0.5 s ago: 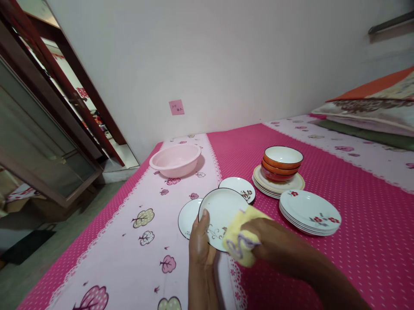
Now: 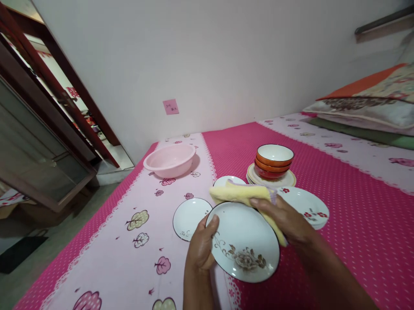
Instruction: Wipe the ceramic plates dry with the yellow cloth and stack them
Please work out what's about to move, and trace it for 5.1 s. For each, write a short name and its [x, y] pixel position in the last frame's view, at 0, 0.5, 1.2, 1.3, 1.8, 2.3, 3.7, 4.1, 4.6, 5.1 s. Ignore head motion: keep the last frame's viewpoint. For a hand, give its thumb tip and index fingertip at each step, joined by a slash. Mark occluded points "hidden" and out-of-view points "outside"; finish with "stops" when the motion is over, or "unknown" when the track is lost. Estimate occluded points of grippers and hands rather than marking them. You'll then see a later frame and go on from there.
yellow cloth with purple trim: [249, 195] [236, 218] [229, 237] [230, 234] [204, 212] [209, 203] [206, 210] [231, 187] [216, 199] [220, 193]
white dark-rimmed floral plate: [243, 241] [208, 213] [204, 215] [205, 214] [188, 215] [211, 244] hidden [219, 219] [222, 234] [209, 219]
left hand: [216, 213]/[215, 210] [191, 212]/[193, 210] [184, 215]/[182, 210] [185, 213]/[184, 208] [175, 210]/[191, 196] [198, 214]/[209, 203] unknown
right hand: [248, 199]/[238, 192] [225, 203]/[219, 199] [213, 222]/[211, 215] [214, 219]/[211, 213] [215, 232]/[200, 213] [217, 229]/[203, 205] [205, 237]/[195, 211] [230, 201]/[229, 180] [218, 222]/[203, 199] [221, 208]/[216, 189]

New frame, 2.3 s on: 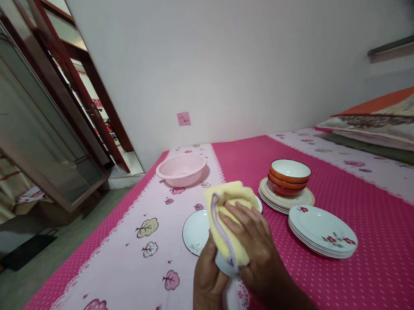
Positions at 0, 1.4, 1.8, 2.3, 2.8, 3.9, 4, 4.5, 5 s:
yellow cloth with purple trim: [226, 215] [222, 223] [248, 200] [232, 212] [235, 206] [258, 239] [258, 247] [250, 225] [251, 236]
white dark-rimmed floral plate: [226, 260] hidden [235, 234] [238, 251] [224, 233] [211, 230] [213, 229] [230, 214] [219, 225]
right hand: [235, 245]/[221, 217] [221, 252]/[212, 223] [247, 216]/[245, 193] [234, 237]/[219, 211] [236, 222]/[231, 201] [250, 221]/[243, 224] [247, 218]/[235, 220] [236, 233]/[233, 224] [250, 246]/[254, 249]

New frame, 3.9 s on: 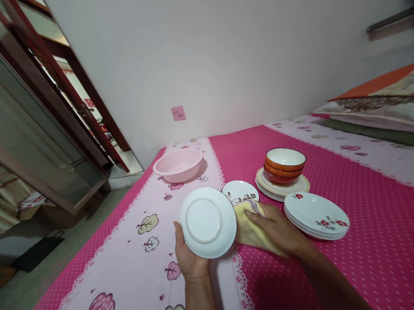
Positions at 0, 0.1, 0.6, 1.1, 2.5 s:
yellow cloth with purple trim: [252, 227] [252, 235] [244, 215] [245, 225] [254, 257]
white dark-rimmed floral plate: [208, 222] [209, 221] [225, 206] [215, 217] [205, 209]
left hand: [177, 221]/[191, 209] [178, 221]/[191, 209] [205, 208]/[208, 206] [203, 214]/[208, 211] [197, 213]/[194, 216]
right hand: [244, 211]/[238, 214] [240, 208]/[230, 211] [230, 223]/[228, 215] [245, 234]/[248, 237] [242, 228]/[232, 226]

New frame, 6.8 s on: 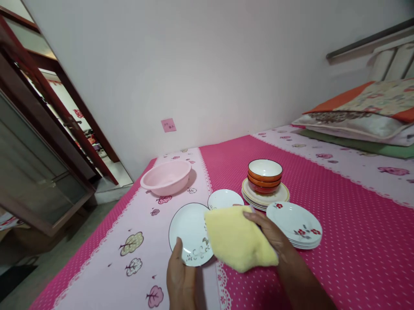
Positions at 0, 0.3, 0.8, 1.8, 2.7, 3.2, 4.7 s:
yellow cloth with purple trim: [238, 237] [237, 208] [216, 215] [219, 226] [234, 266] [228, 269] hidden
white dark-rimmed floral plate: [192, 234] [197, 232] [201, 242] [194, 236] [161, 255] [147, 262] [135, 271]
left hand: [183, 237]/[185, 231] [184, 232]/[187, 224] [192, 228]/[203, 216] [196, 241]/[191, 226] [155, 255]/[153, 253] [148, 263]/[141, 258] [148, 264]/[142, 259]
right hand: [242, 214]/[235, 208] [242, 202]/[243, 192] [213, 236]/[207, 214] [251, 207]/[251, 195] [256, 234]/[247, 226] [218, 261]/[222, 262] unknown

